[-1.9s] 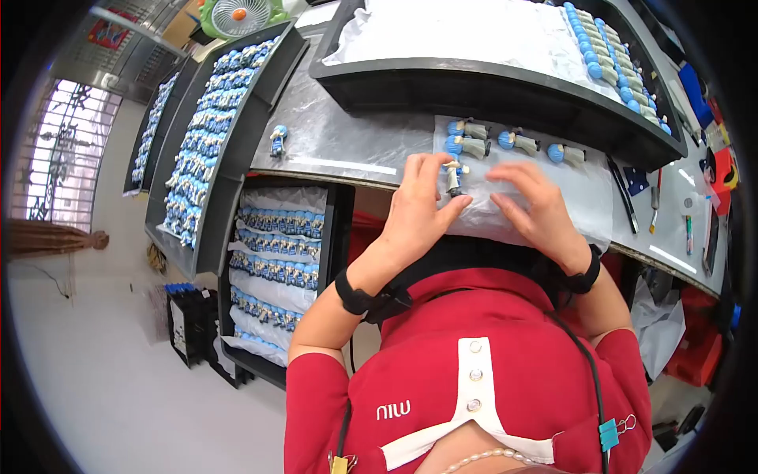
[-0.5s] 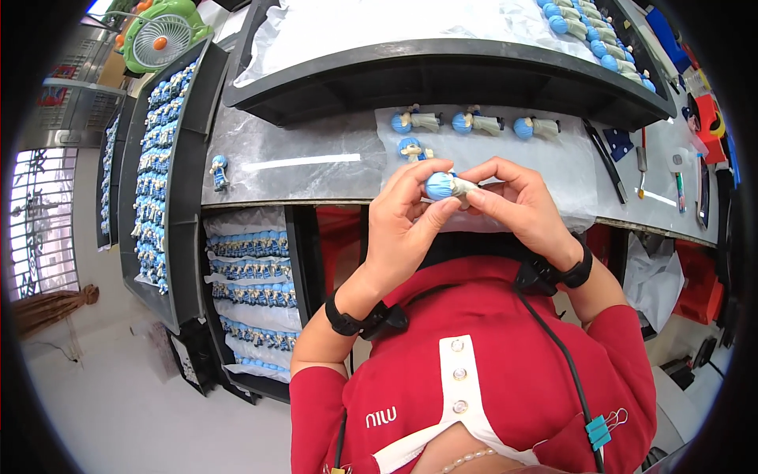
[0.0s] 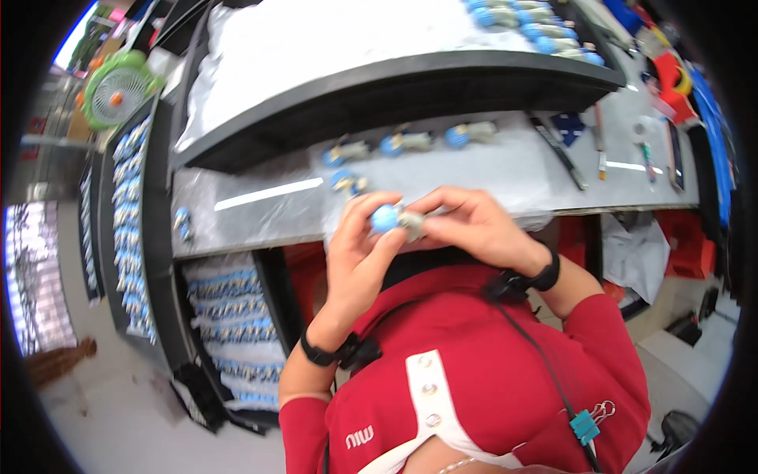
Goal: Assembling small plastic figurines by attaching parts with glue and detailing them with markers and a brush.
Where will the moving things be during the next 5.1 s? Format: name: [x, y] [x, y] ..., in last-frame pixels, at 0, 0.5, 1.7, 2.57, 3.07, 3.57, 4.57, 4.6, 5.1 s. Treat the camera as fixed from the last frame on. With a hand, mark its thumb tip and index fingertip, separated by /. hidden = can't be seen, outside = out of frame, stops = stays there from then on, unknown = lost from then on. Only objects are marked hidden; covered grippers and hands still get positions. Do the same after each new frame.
blue-haired figurine in a white coat: [397, 220] [418, 236] [431, 274] [435, 283] [432, 284] [430, 283] [425, 269] stops
small red and grey sanding pad: [599, 137] [599, 137] [464, 271] [452, 295] [456, 296] [455, 299] [464, 258] stops
left hand: [402, 232]/[395, 197] [414, 235]/[417, 202] [434, 272]/[436, 242] [439, 282]/[441, 258] [440, 282]/[441, 260] [438, 282]/[437, 259] [408, 261]/[422, 238] stops
right hand: [431, 225]/[406, 206] [610, 131]/[604, 124] [474, 284]/[480, 270] [465, 295]/[460, 288] [466, 297]/[461, 292] [467, 301]/[463, 296] [469, 263]/[456, 252] [469, 263]/[457, 252] [464, 266]/[452, 251]

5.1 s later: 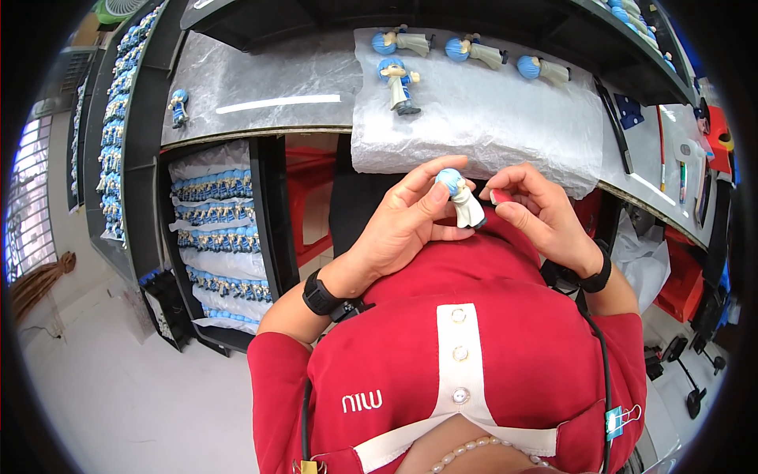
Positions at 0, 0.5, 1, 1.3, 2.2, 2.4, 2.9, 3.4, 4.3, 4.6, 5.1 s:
blue-haired figurine in a white coat: [461, 199] [457, 196] [450, 187] [453, 189] [469, 205] [467, 208] [467, 218] stops
small red and grey sanding pad: [501, 198] [498, 196] [528, 169] [563, 127] stops
black craft knife: [616, 126] [616, 126] [616, 126] [616, 126] [616, 126] [621, 122] [528, 189] [496, 204] [494, 208] [491, 208] [497, 208]
left hand: [444, 185]/[459, 159] [441, 183]/[456, 162] [429, 179]/[442, 157] [432, 180]/[444, 160] [455, 183]/[472, 174] [453, 183]/[473, 176] [463, 187]/[486, 189] [467, 193]/[487, 192] [468, 196]/[486, 194] stops
right hand: [504, 206]/[494, 185] [500, 205]/[491, 184] [527, 180]/[523, 158] [573, 134]/[578, 114] [609, 132]/[617, 120] [627, 140]/[631, 123] [537, 209]/[525, 188] [507, 226]/[484, 185] [506, 229]/[482, 189] stops

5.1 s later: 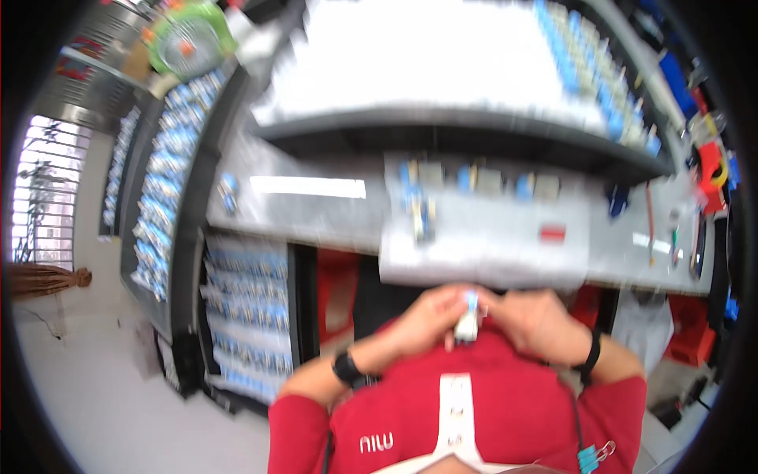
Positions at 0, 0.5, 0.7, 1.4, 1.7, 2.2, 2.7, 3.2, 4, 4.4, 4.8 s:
blue-haired figurine in a white coat: [468, 318] [457, 305] [442, 305] [439, 289] [433, 282] [459, 288] [474, 302] [486, 283] stops
black craft knife: [488, 306] [486, 297] [480, 296] [478, 293] [477, 286] [553, 311] [611, 297] [581, 301] [571, 271] [550, 251] [547, 247]
left hand: [470, 300]/[486, 298] [454, 292]/[469, 285] [454, 299]/[456, 279] [450, 282]/[448, 281] [444, 275]/[441, 274] [469, 284]/[476, 263] [481, 298]/[491, 282] [482, 293]/[497, 260] [495, 320]/[508, 258] [492, 323]/[505, 257] [489, 320]/[502, 255]
right hand: [503, 321]/[478, 292] [496, 310]/[482, 282] [484, 309]/[473, 274] [474, 307]/[467, 270] [478, 302]/[470, 267] [547, 280]/[524, 254] [595, 270]/[554, 268] [545, 300]/[537, 265] [532, 266]/[521, 247] [517, 246]/[506, 233] [514, 246]/[502, 236]

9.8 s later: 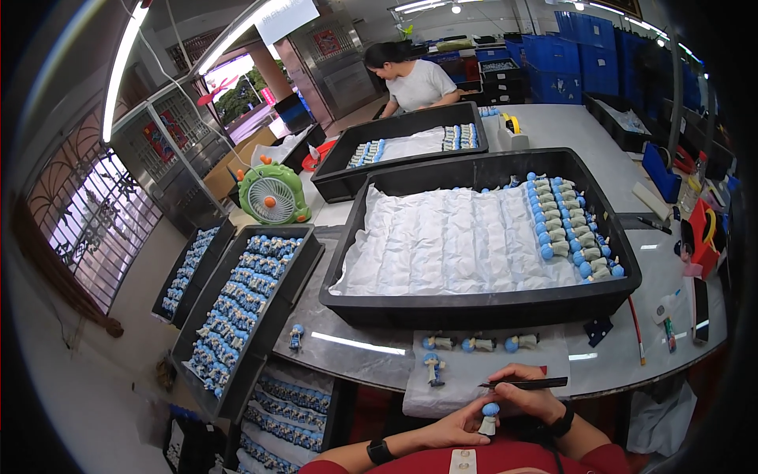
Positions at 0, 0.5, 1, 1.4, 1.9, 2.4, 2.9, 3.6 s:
blue-haired figurine in a white coat: [489, 419] [491, 422] [492, 424] [495, 427] [497, 426] [506, 421] [500, 418] [477, 392]
left hand: [487, 440]/[502, 397] [488, 441]/[504, 400] [490, 442]/[505, 402] [494, 446]/[511, 403] [499, 442]/[512, 402] [504, 438]/[522, 393] [498, 438]/[517, 390] [483, 418]/[483, 369]
right hand: [499, 389]/[493, 382] [498, 387]/[492, 380] [498, 390]/[491, 384] [498, 391]/[489, 384] [496, 395]/[487, 386] [505, 381]/[498, 374] [506, 375]/[498, 368] [516, 379]/[516, 366]

